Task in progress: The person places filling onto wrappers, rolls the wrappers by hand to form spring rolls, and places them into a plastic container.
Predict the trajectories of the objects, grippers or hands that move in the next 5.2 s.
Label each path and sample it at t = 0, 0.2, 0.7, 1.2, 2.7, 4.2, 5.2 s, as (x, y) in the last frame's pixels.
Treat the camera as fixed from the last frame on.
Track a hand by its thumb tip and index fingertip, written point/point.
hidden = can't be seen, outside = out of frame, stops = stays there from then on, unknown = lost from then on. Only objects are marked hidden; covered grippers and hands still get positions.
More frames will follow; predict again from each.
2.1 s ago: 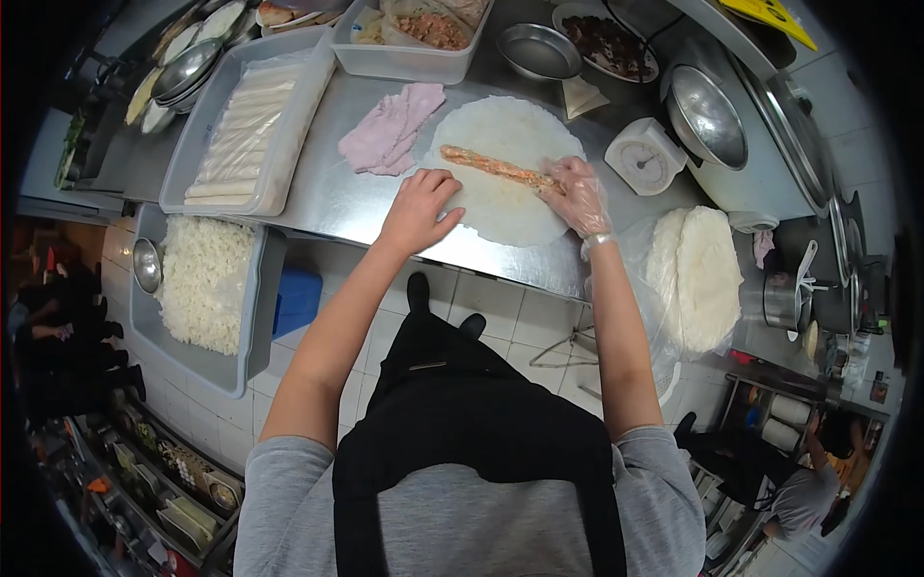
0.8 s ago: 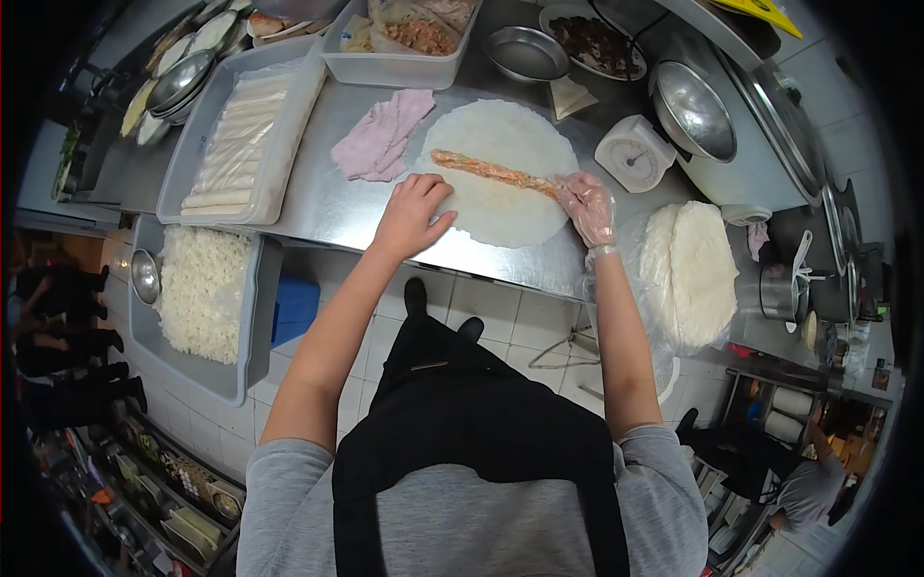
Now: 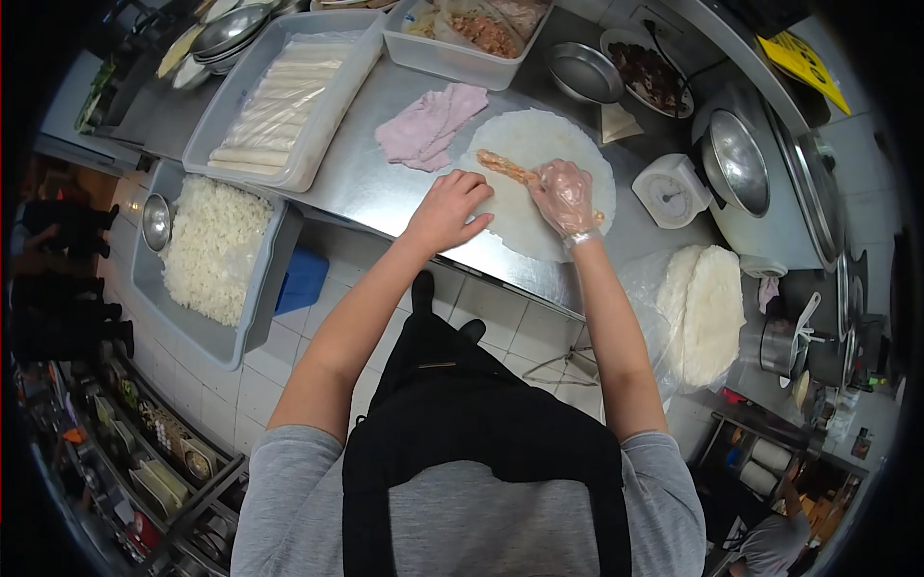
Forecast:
round white spring roll wrapper: (539, 183) (539, 183) (539, 183) (539, 183) (539, 183) (570, 152) (538, 165)
left hand: (488, 213)/(488, 190) (488, 213)/(488, 190) (488, 214)/(490, 190) (488, 212)/(492, 186) (487, 212)/(490, 193) (554, 119)/(558, 105) (498, 199)/(499, 179)
right hand: (530, 185)/(538, 174) (540, 188)/(548, 179) (566, 210)/(572, 183) (572, 215)/(588, 183) (483, 156)/(492, 148) (601, 175)/(607, 170) (588, 204)/(596, 189)

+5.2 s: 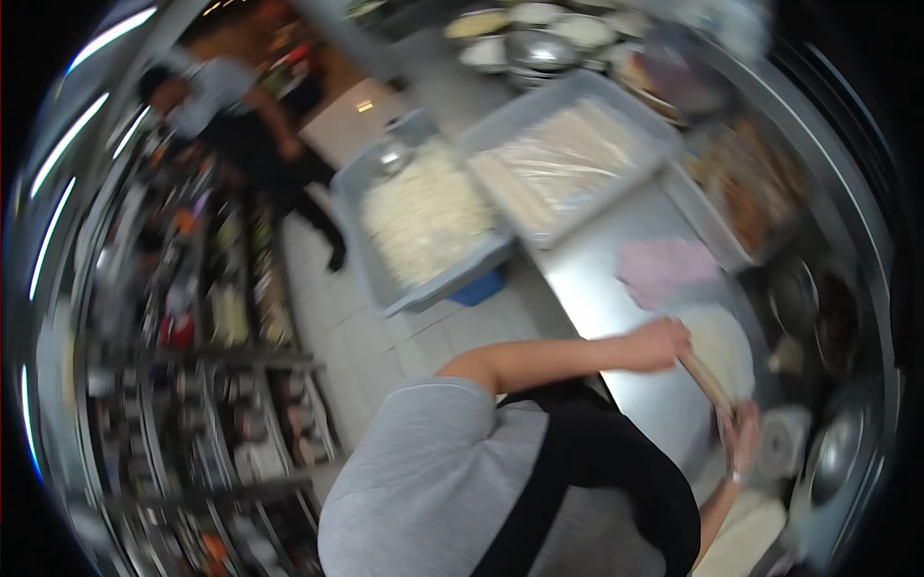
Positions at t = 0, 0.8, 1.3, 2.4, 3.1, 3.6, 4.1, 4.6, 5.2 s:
round white spring roll wrapper: (713, 361) (674, 355) stops
left hand: (669, 363)/(680, 350) (464, 404)/(456, 398) (481, 381)/(475, 370) (427, 429)/(420, 425) (463, 459)/(459, 459) (472, 444)/(468, 442) (482, 350)/(478, 343) (462, 367)/(456, 367) (437, 460)/(436, 458)
right hand: (723, 411)/(737, 404) (710, 317)/(713, 304) (704, 299)/(710, 295) (507, 271)/(506, 266) (513, 318)/(524, 316) (585, 311)/(600, 319) (643, 289)/(645, 291) (677, 317)/(682, 319) (474, 266)/(480, 263)

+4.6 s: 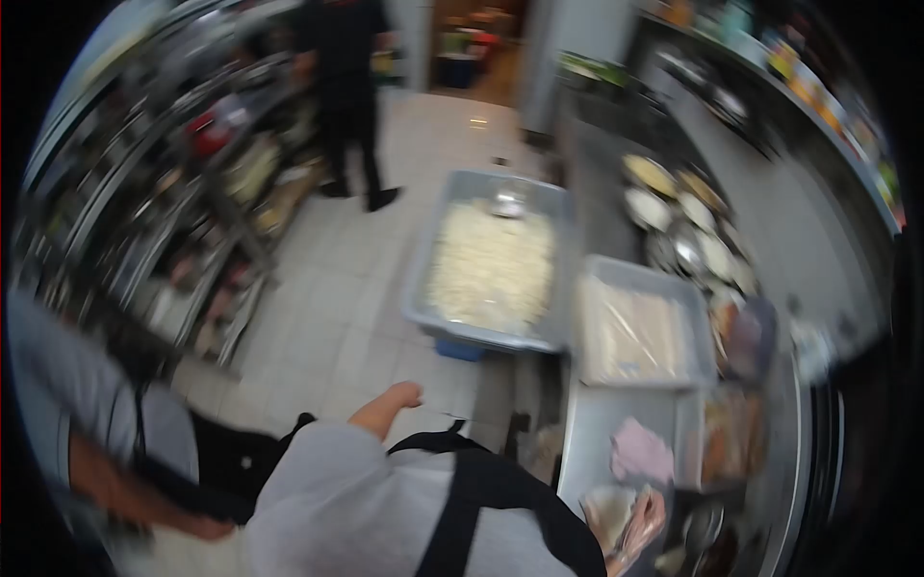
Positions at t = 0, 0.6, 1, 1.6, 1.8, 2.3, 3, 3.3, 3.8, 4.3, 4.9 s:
round white spring roll wrapper: (609, 514) (609, 514) (609, 514) (609, 514) (609, 514) (609, 514) (616, 533) (614, 528) (609, 525) stops
left hand: (420, 403)/(414, 398) (336, 457)/(334, 455) (361, 463)/(353, 461) (365, 428)/(361, 427) (341, 445)/(335, 441) (588, 460)/(578, 447) (592, 515)/(608, 512) (593, 558)/(610, 553) outside/(604, 570) (587, 570)/(607, 558) (590, 538)/(608, 526)
right hand: (643, 490)/(643, 493) (555, 362)/(556, 362) (555, 377)/(559, 369) (608, 385)/(615, 378) (649, 411)/(649, 405) (672, 558)/(677, 556) (603, 570)/(613, 572) (646, 533)/(645, 535) (639, 522)/(637, 526) (641, 510)/(640, 513) (636, 504)/(634, 509)

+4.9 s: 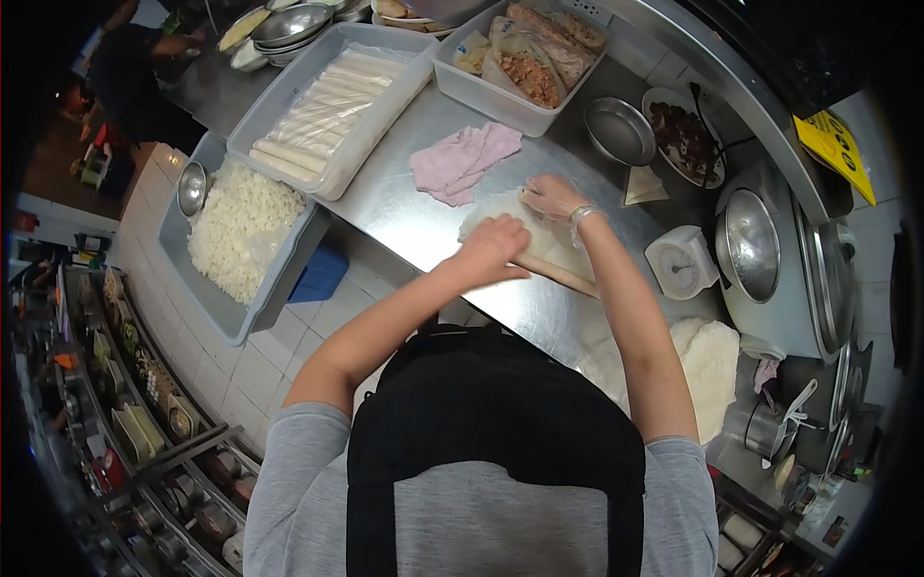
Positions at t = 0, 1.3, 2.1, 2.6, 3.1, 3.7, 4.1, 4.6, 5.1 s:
left hand: (527, 271)/(522, 244) (528, 279)/(531, 258) (556, 291)/(560, 271) (573, 300)/(575, 279) (590, 311)/(588, 285) (581, 304)/(585, 283) (503, 268)/(504, 248) (524, 277)/(525, 257) (478, 262)/(480, 245)
right hand: (526, 194)/(535, 198) (501, 195)/(514, 196) (504, 198)/(521, 196) (501, 197)/(524, 195) (501, 196)/(522, 194) (504, 197)/(511, 196) (516, 269)/(527, 255) (531, 278)/(544, 264) (579, 298)/(594, 291)

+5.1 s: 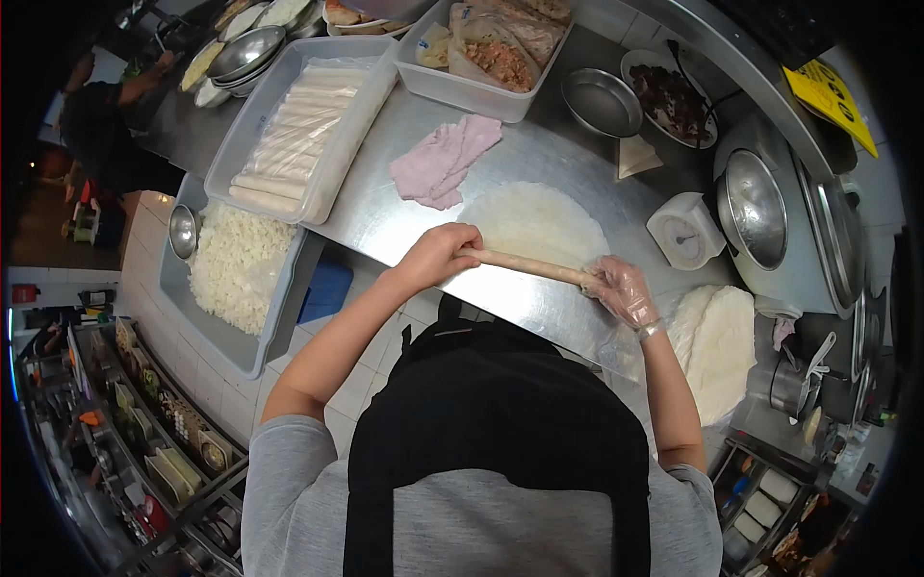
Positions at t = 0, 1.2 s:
round white spring roll wrapper: (534, 238) (523, 217)
left hand: (475, 264)/(475, 246) (537, 270)/(549, 230)
right hand: (585, 284)/(599, 275) (568, 239)/(566, 229)

